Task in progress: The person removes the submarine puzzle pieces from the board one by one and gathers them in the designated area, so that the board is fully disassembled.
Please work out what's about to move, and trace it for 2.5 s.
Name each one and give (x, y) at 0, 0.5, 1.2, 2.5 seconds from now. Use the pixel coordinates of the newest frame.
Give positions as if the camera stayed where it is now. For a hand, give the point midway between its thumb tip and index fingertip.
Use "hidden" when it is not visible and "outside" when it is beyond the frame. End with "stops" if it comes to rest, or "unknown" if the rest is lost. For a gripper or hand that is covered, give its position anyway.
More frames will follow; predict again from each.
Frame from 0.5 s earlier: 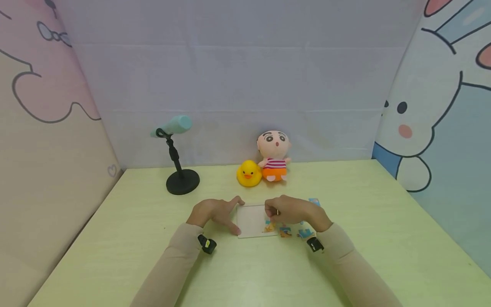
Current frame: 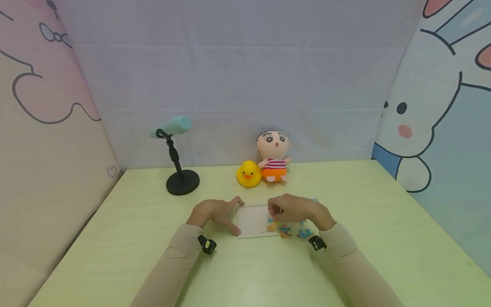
orange and blue puzzle piece: (272, 225) (283, 226) (296, 227) (323, 234)
right hand: (273, 218) (280, 218) (295, 220) (319, 224)

